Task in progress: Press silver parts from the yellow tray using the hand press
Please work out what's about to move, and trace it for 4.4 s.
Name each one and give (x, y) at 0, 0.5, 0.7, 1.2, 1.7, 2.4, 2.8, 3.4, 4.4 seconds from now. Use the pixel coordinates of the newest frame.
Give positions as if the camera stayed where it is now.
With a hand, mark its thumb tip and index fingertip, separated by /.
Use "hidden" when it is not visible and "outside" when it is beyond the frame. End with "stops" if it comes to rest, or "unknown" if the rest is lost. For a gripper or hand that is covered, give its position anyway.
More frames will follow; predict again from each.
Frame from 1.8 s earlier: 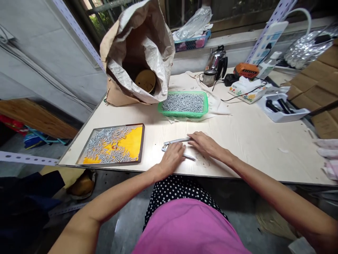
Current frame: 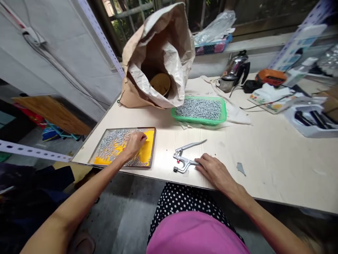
small silver pin: (145, 138) (178, 160) (177, 162) (177, 161) (177, 160) (178, 164) (178, 165) stops
left hand: (145, 138)/(147, 140) (178, 160)/(175, 162) (177, 161)/(175, 165) (172, 161)/(172, 163) (177, 160)/(176, 162) (178, 164)/(175, 168) (178, 165)/(175, 169) (178, 167)/(177, 170) (177, 167)/(178, 170)
right hand: (197, 165)/(195, 163) (199, 164)/(199, 166) (200, 163)/(200, 166) (202, 164)/(199, 165) (202, 163)/(200, 166) (201, 162)/(199, 165) (200, 163)/(199, 165) (202, 163)/(201, 168) (197, 166)/(192, 141)

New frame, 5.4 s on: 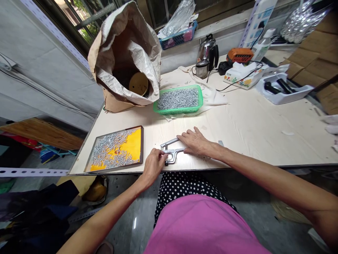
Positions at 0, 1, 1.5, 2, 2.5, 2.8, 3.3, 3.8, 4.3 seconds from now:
silver hand press pliers: (174, 151) (180, 146) (170, 152) (166, 156) (166, 156) (166, 156) (169, 156) stops
small silver pin: (167, 157) hidden hidden hidden (160, 121) hidden hidden hidden hidden
small silver pin: hidden hidden hidden hidden hidden hidden hidden (158, 153) (163, 160)
left hand: (167, 155)/(166, 156) (185, 149)/(182, 149) (197, 169)/(196, 155) (182, 182)/(182, 175) (127, 138)/(130, 139) (132, 133)/(134, 135) (134, 133)/(137, 135) (155, 152)/(156, 152) (165, 158)/(163, 161)
right hand: (184, 151)/(178, 139) (184, 150)/(187, 149) (185, 135)/(185, 134) (163, 160)/(166, 160) (164, 124)/(160, 122) (171, 107)/(170, 100) (180, 158)/(179, 158) (183, 155)/(182, 159) (182, 153)/(181, 157)

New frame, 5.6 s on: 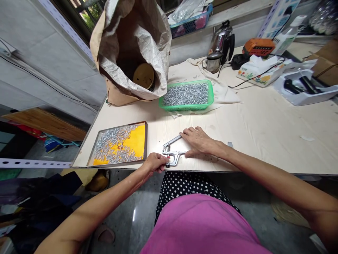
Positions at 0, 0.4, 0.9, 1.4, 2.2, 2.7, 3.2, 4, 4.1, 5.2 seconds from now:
silver hand press pliers: (175, 153) (176, 153) (180, 148) (184, 147) (170, 153) (168, 155) (168, 155) (173, 155) stops
small silver pin: hidden hidden hidden hidden hidden hidden hidden (136, 148) (154, 153) (166, 159)
left hand: (171, 160)/(167, 164) (169, 158)/(165, 164) (183, 155)/(183, 143) (186, 151)/(184, 148) (204, 173)/(201, 158) (204, 176)/(200, 155) (134, 146)/(137, 148) (134, 149)/(136, 149) (151, 154)/(153, 154) (169, 158)/(166, 161)
right hand: (185, 155)/(181, 137) (185, 154)/(184, 142) (187, 155)/(184, 142) (189, 150)/(190, 148) (187, 133)/(187, 133) (161, 161)/(163, 161) (183, 95)/(181, 92) (183, 156)/(184, 157) (184, 154)/(185, 156) (186, 153)/(185, 156)

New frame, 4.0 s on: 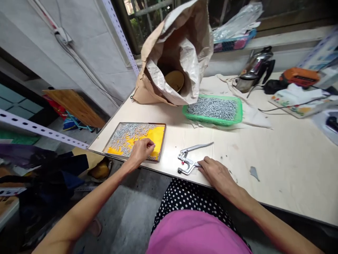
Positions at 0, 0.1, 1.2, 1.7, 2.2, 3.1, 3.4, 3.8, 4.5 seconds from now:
silver hand press pliers: (191, 163) (192, 162) (193, 162) (193, 162) (192, 162) (192, 162) (199, 158) (203, 157) (196, 151)
small silver pin: (154, 146) (172, 155) (182, 165) (183, 166) (182, 167) (183, 168) hidden hidden hidden
left hand: (153, 146)/(154, 147) (169, 155)/(170, 156) (185, 165)/(181, 167) (187, 168)/(180, 169) (185, 167)/(180, 169) (188, 168)/(179, 171) (197, 167)/(196, 159) (202, 164)/(202, 155) (204, 162)/(206, 152)
right hand: (200, 166)/(200, 168) (201, 165)/(202, 167) (204, 164)/(202, 167) (201, 167)/(200, 154) (201, 167)/(200, 147) (202, 166)/(204, 154) (203, 166)/(204, 155) (207, 164)/(207, 155) (205, 153)/(205, 146)

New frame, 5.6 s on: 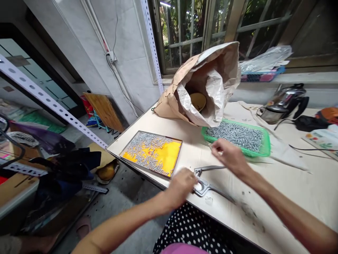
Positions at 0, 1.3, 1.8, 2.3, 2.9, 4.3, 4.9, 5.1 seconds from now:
silver hand press pliers: (204, 186) (208, 183) (209, 183) (208, 184) (209, 184) (209, 184) (211, 184) (219, 183)
left hand: (194, 184)/(197, 184) (198, 181)/(194, 184) (198, 182)/(193, 186) (201, 187)/(190, 187) (203, 190)/(191, 189) (203, 192)/(193, 191) (206, 184)/(203, 179) (215, 192)/(219, 176)
right hand: (213, 149)/(211, 151) (221, 190)/(217, 192) (222, 190)/(217, 192) (220, 189)/(216, 190) (217, 190)/(217, 191) (216, 194)/(214, 166) (217, 190)/(218, 177) (220, 194)/(219, 177)

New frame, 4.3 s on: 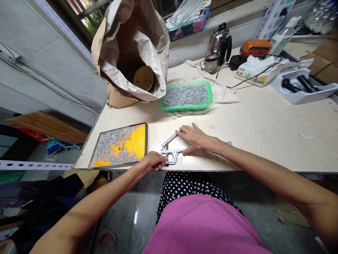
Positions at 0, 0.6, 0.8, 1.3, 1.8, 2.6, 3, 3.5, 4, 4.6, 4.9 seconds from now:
silver hand press pliers: (174, 151) (175, 150) (180, 146) (181, 145) (177, 141) (167, 149) (167, 149) (167, 149) (171, 147) stops
left hand: (172, 159)/(165, 163) (172, 152)/(170, 149) (181, 154)/(181, 140) (184, 146)/(181, 143) (184, 148)/(184, 138) (193, 164)/(193, 151) (137, 148)/(142, 148) (124, 152)/(125, 155) (123, 154)/(126, 156) (165, 153)/(163, 154) (168, 153)/(165, 155)
right hand: (183, 155)/(176, 134) (183, 151)/(181, 141) (185, 153)/(181, 141) (185, 146)/(186, 142) (187, 139)/(187, 133) (158, 152)/(160, 153) (167, 97)/(168, 97) (173, 145)/(172, 144) (176, 148)/(179, 150) (180, 148)/(180, 152) (180, 147)/(180, 152)

